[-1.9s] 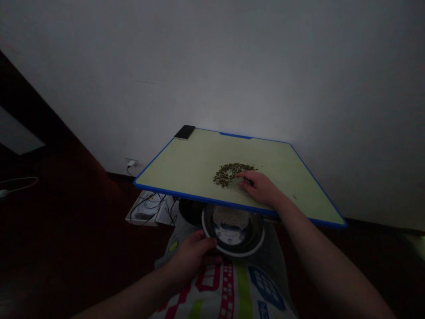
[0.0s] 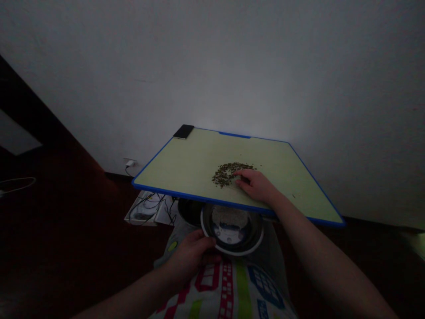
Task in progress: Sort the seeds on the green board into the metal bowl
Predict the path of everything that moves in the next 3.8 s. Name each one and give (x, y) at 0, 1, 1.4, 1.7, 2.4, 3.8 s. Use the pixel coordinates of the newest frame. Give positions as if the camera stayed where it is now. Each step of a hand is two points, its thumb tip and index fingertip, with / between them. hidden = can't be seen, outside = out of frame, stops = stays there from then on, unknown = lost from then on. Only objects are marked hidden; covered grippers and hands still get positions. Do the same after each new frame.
small clear plastic scraper: (234, 181) (234, 186) (249, 188) (239, 187) (228, 196) (235, 183)
left hand: (218, 241)/(220, 235) (217, 242)/(220, 238) (218, 242)/(220, 238) (218, 243)/(220, 238) (217, 244)/(220, 238) (211, 245)/(212, 238)
right hand: (238, 181)/(232, 175) (237, 185)/(230, 179) (254, 185)/(250, 179) (243, 187)/(240, 181) (233, 196)/(227, 189) (238, 184)/(234, 179)

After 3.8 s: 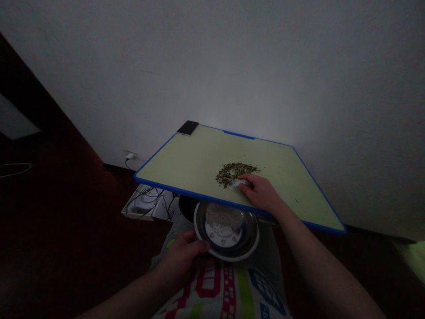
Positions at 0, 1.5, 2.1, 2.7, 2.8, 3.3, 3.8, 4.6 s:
small clear plastic scraper: (238, 183) (234, 188) (233, 186) (234, 188) (233, 187) (234, 186) (236, 185) (225, 186)
right hand: (241, 185)/(237, 179) (239, 188)/(235, 181) (238, 186)/(234, 180) (238, 189)/(234, 183) (238, 189)/(234, 183) (238, 188)/(234, 182) (238, 187)/(234, 180) (229, 186)/(222, 181)

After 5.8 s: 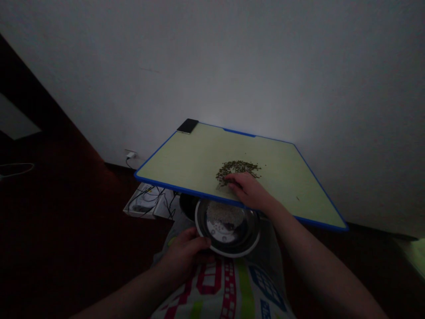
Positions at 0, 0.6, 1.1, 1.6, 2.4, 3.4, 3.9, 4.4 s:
metal bowl with pale grains: (228, 226) (228, 225) (245, 217) (268, 226) hidden (266, 227) stops
metal bowl with green beans: (189, 206) (189, 206) (189, 206) (189, 206) (189, 206) (205, 207) (206, 209) (218, 220)
small clear plastic scraper: (225, 187) (225, 190) (236, 181) (246, 178) (256, 182) (256, 183) (256, 183) (265, 175)
left hand: (213, 242)/(213, 234) (213, 240)/(214, 232) (230, 223)/(229, 217) (252, 228)/(254, 220) unknown
right hand: (230, 186)/(224, 181) (230, 189)/(223, 184) (240, 181)/(233, 176) (254, 177)/(247, 170) (262, 179)/(256, 173) (261, 180)/(254, 174) (261, 180)/(254, 174) (271, 175)/(266, 170)

